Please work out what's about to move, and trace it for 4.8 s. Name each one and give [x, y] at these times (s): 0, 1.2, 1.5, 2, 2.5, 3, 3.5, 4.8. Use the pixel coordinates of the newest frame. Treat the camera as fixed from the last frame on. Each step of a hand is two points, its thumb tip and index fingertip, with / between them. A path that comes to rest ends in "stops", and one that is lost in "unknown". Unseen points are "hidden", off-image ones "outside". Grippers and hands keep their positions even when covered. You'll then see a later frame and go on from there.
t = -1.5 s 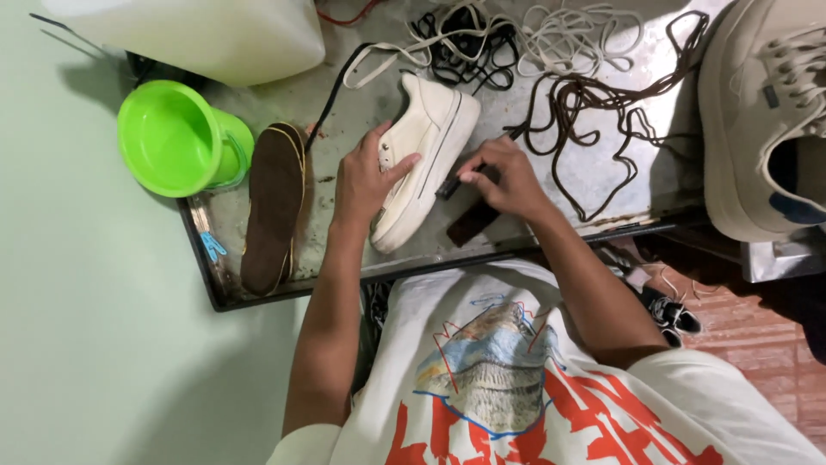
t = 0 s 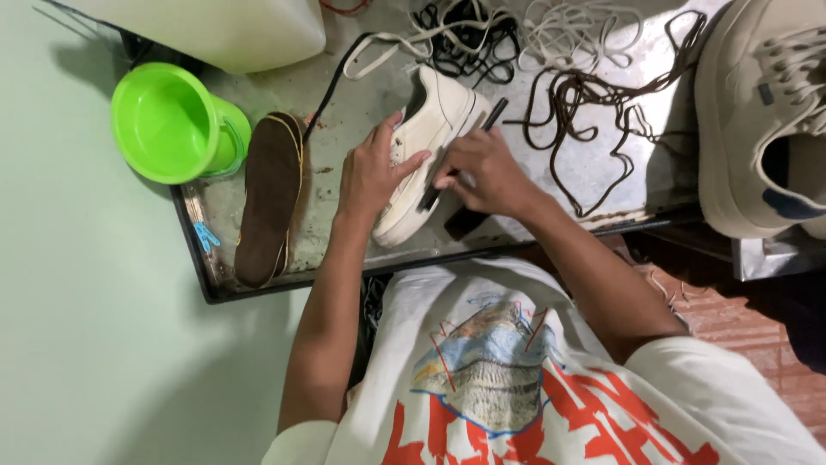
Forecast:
black toothbrush: [466, 152] [475, 142] [471, 149] [476, 136] [479, 137] [533, 78] [526, 60] [499, 128]
right hand: [434, 184]/[445, 181] [441, 154]/[447, 156] [438, 169]/[447, 169] [447, 149]/[453, 149] [445, 156]/[451, 156] [496, 92]/[506, 91] [492, 72]/[496, 78] [463, 149]/[473, 150]

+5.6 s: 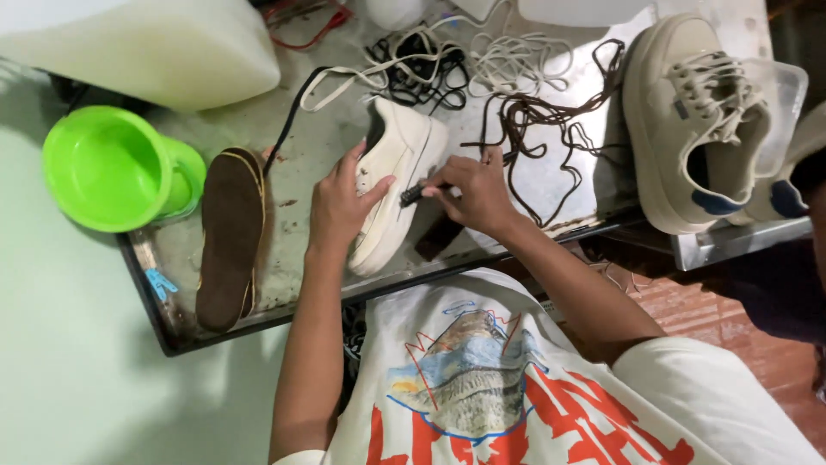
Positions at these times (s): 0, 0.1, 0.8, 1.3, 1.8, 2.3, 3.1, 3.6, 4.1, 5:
black toothbrush: [449, 182] [477, 140] [459, 177] [468, 151] [474, 118] [471, 100] [463, 82] [445, 94] [439, 92] [455, 65]
right hand: [423, 190]/[432, 188] [456, 147]/[461, 146] [435, 189]/[443, 182] [446, 160]/[456, 158] [453, 129]/[459, 126] [438, 103]/[447, 103] [440, 97]/[439, 104] [426, 127]/[429, 119] [421, 123]/[424, 113] [432, 93]/[435, 89]

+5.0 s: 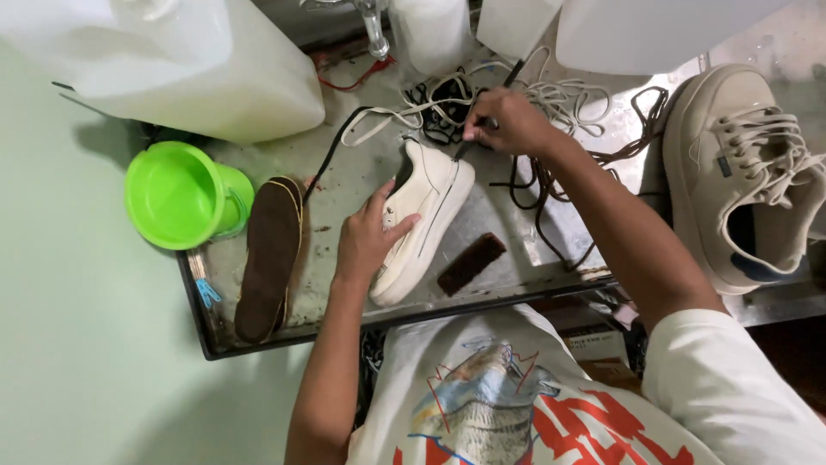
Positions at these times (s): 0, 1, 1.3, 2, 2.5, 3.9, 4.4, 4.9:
black toothbrush: [489, 110] [492, 126] [497, 139] [475, 221] [472, 238] [464, 244] [469, 235] [450, 255]
left hand: [416, 221]/[389, 185] [417, 220]/[391, 183] [416, 221]/[390, 185] [420, 220]/[392, 186] [429, 222]/[398, 213] [424, 222]/[390, 195] stops
right hand: [465, 135]/[468, 131] [465, 153]/[469, 150] [466, 157]/[472, 155] [448, 228]/[454, 229] [434, 253]/[441, 251] [428, 250]/[433, 260] [431, 252]/[441, 250] [415, 279]/[419, 280]

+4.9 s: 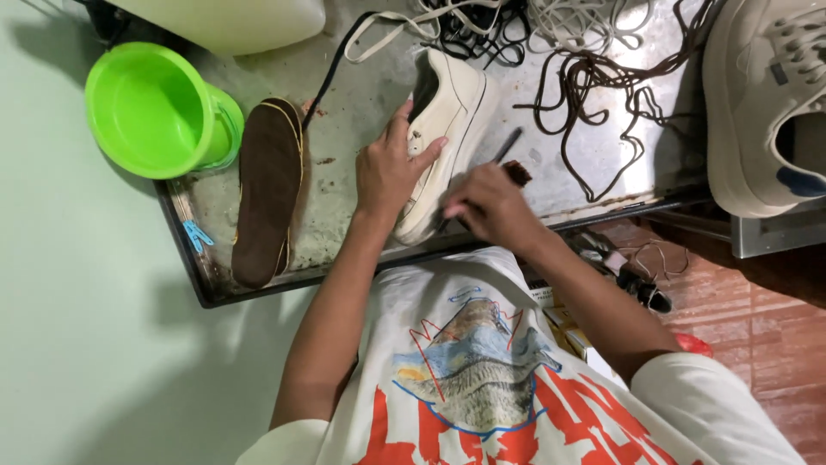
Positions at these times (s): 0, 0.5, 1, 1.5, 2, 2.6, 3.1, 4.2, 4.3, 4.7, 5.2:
white sneaker with thin black sole stripe: [447, 139] [445, 140] [441, 143] [439, 139] [438, 139] [436, 142] [436, 143] [434, 145] [425, 149] [434, 152] [426, 151]
black toothbrush: [479, 181] [503, 165] [469, 195] [509, 149] [499, 146] [521, 103] [524, 99] [572, 85] [572, 101] [590, 164] [594, 182]
left hand: [443, 142]/[407, 115] [439, 139]/[404, 106] [437, 140]/[404, 107] [434, 136]/[403, 104] [431, 134]/[401, 105] [438, 138]/[409, 105] [440, 139]/[409, 105] [430, 138]/[395, 105] [422, 141]/[388, 145] [441, 196]/[403, 168] [424, 200]/[391, 176]
right hand: [439, 209]/[443, 210] [469, 175]/[474, 179] [429, 224]/[437, 224] [479, 152]/[487, 150] [467, 158]/[468, 159] [481, 124]/[488, 121] [482, 126]/[489, 121] [585, 70]/[579, 80] [598, 81]/[591, 85] [611, 178]/[594, 160] [600, 199]/[609, 190]

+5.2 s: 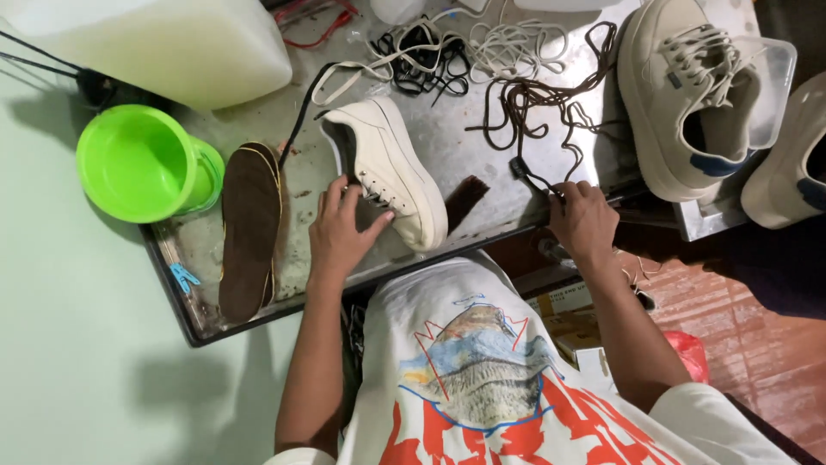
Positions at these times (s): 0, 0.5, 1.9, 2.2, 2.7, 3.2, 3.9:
white sneaker with thin black sole stripe: [390, 171] [389, 170] [352, 212] [351, 214] [400, 202] [412, 165] [428, 143]
black toothbrush: [545, 185] [538, 185] [559, 174] outside [750, 133] [699, 65] [470, 145]
left hand: [392, 214]/[361, 196] [384, 212]/[368, 200] [392, 259]/[417, 206] [388, 245]/[420, 203] [415, 248]/[393, 176] [453, 182]/[374, 140] [476, 162]/[401, 100]
right hand: [552, 199]/[559, 191] [550, 200]/[547, 184] [582, 194]/[574, 178] outside [749, 152]/[741, 128] [716, 124]/[728, 88] [521, 169]/[488, 151]

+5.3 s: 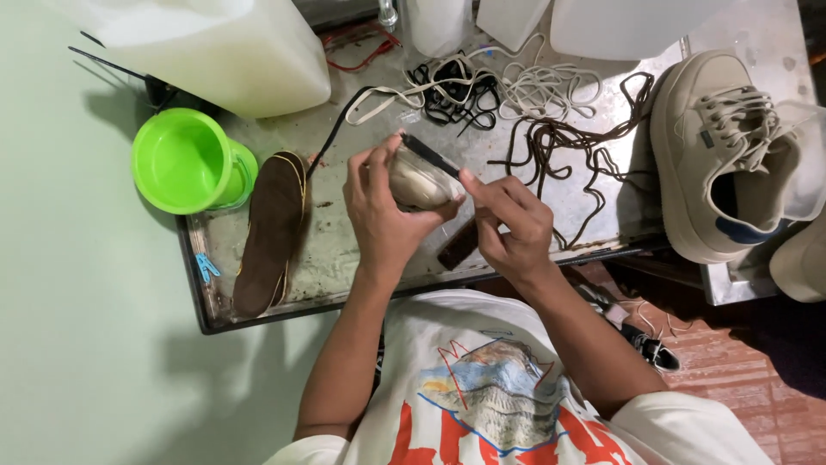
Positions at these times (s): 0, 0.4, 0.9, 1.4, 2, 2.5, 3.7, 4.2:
white sneaker with thin black sole stripe: [423, 177] [415, 172] [428, 184] [419, 175] [425, 169] [443, 159] [430, 168] [410, 192]
black toothbrush: [448, 168] [462, 175] [450, 172] [466, 181] [479, 199] [481, 207] [490, 188] [463, 193]
left hand: [459, 198]/[395, 136] [456, 194]/[391, 128] [458, 203]/[402, 139] [456, 197]/[395, 129] [456, 195]/[400, 120] [474, 185]/[420, 110] [462, 191]/[405, 121] [436, 196]/[371, 130]
right hand: [489, 197]/[469, 178] [499, 202]/[481, 182] [494, 202]/[473, 182] [503, 206]/[484, 185] [510, 221]/[486, 202] [519, 226]/[494, 212] [515, 214]/[497, 196] [491, 215]/[479, 199]

